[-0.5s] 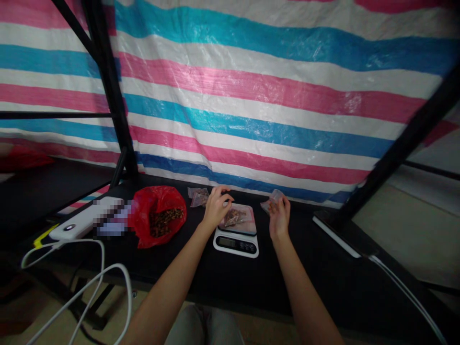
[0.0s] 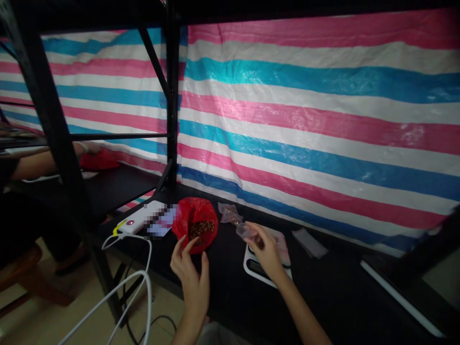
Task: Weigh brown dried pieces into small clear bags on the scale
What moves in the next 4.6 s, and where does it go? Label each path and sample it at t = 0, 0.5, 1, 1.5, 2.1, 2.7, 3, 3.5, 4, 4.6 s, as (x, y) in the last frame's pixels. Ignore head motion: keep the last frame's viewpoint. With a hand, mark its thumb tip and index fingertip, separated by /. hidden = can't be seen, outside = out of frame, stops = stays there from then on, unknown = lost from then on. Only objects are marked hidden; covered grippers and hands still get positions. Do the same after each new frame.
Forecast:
small clear plastic cup: (247, 233) (207, 233) (202, 235) (206, 232) (292, 218) (289, 223) (289, 222) (291, 223) (292, 223) (296, 222)
small clear zip bag: (272, 241) (272, 241) (272, 241) (272, 241) (267, 241) (273, 230) (270, 234) (272, 236) (271, 236) (269, 223)
left hand: (205, 251)/(199, 239) (190, 248)/(176, 239) (188, 243)/(181, 232) (179, 246)/(172, 237) (264, 240)/(262, 218) (285, 235)/(283, 218) (285, 231)/(283, 216) (286, 235)/(284, 219) (286, 233)/(285, 220) (278, 229)/(279, 214)
right hand: (247, 239)/(247, 224) (209, 238)/(203, 228) (205, 241)/(200, 232) (206, 235)/(203, 226) (295, 219)/(293, 211) (296, 225)/(294, 220) (296, 225)/(294, 219) (294, 226)/(292, 215) (296, 226)/(294, 217) (299, 226)/(299, 224)

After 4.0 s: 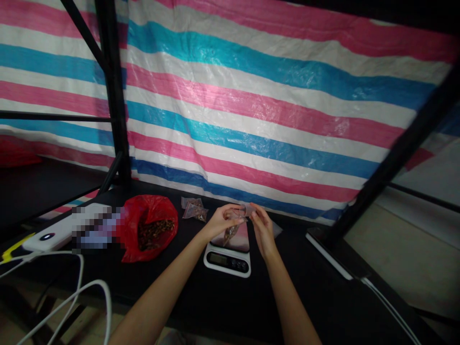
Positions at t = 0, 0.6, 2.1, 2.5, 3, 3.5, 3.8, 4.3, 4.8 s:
small clear plastic cup: (249, 211) (254, 209) (257, 216) (254, 221) (252, 219) hidden hidden hidden hidden
small clear zip bag: (231, 226) (230, 214) (228, 226) (228, 226) (229, 227) (232, 222) stops
left hand: (243, 222)/(244, 209) (238, 219)/(239, 204) (228, 210)/(230, 212) (226, 210)/(229, 210) (225, 207)/(226, 202) (237, 220)/(237, 212) (234, 212)/(234, 216) (230, 208)/(230, 209) (230, 208)/(230, 210)
right hand: (253, 213)/(252, 205) (256, 213)/(258, 210) (252, 216)/(255, 211) (252, 223)/(252, 215) (236, 224)/(236, 225) (243, 218)/(240, 217) (245, 217)/(247, 209) (246, 215)/(248, 210) (248, 215)/(259, 214)

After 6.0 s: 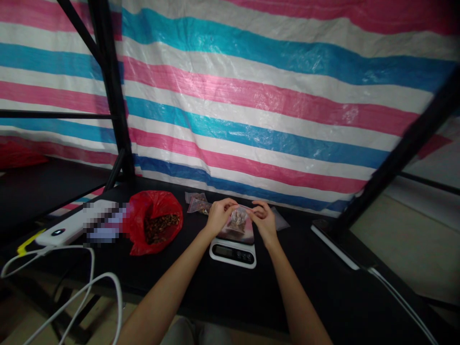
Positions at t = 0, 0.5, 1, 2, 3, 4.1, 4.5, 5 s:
right hand: (248, 210)/(252, 204) (245, 211)/(246, 212) stops

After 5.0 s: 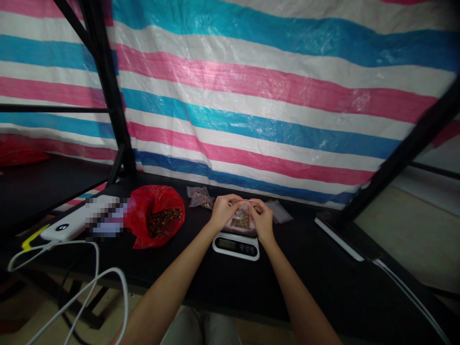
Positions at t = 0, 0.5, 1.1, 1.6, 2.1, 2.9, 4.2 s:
small clear zip bag: (241, 216) (242, 216) (244, 215) (245, 216) (240, 212) (204, 196) (197, 198)
small clear zip bag: hidden hidden hidden hidden hidden (273, 210) (264, 199)
left hand: (243, 202)/(243, 201) (243, 204)/(243, 203) (243, 201)/(243, 201) (244, 202)/(243, 203) (239, 197)/(240, 199) (199, 186)/(196, 185) (241, 203)/(244, 196)
right hand: (247, 204)/(248, 203) (247, 205)/(247, 205) (249, 204)/(248, 204) (248, 204)/(248, 205) (252, 202)/(253, 206) (278, 207)/(280, 203) (277, 196)/(272, 197)

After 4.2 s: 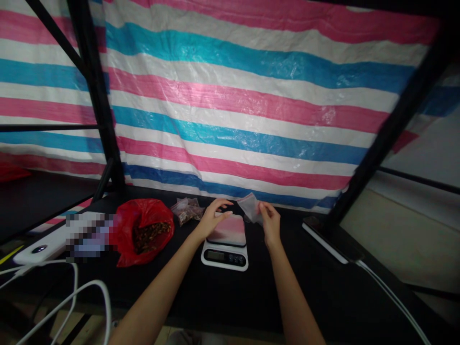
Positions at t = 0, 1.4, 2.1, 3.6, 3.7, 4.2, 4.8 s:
small clear zip bag: (250, 207) (238, 217) (231, 208) (225, 214) (225, 213) (230, 220) (231, 219)
left hand: (228, 212)/(231, 205) (229, 215)/(227, 218) (231, 214)/(229, 217) (228, 218)/(226, 220) (229, 220)/(228, 221) (237, 229)/(239, 211) (237, 227)/(235, 206)
right hand: (261, 204)/(258, 204) (249, 208)/(249, 205) (235, 215)/(233, 211) (233, 217)/(233, 217) (233, 218)/(232, 215) (238, 217)/(234, 216) (237, 213)/(234, 208)

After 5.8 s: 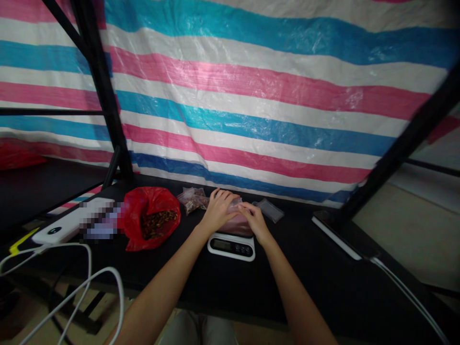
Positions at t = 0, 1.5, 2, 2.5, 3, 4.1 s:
small clear plastic cup: hidden (258, 205) (252, 202) (250, 200) (245, 203) (255, 198)
left hand: (241, 212)/(240, 198) (241, 221)/(239, 197) (243, 223)/(241, 204) (239, 208)/(240, 198) (241, 210)/(240, 203) (237, 204)/(236, 190)
right hand: (239, 206)/(234, 208) (253, 207)/(257, 200) (248, 206)/(251, 196) (246, 205)/(249, 191) (248, 206)/(242, 200) (254, 203)/(255, 189)

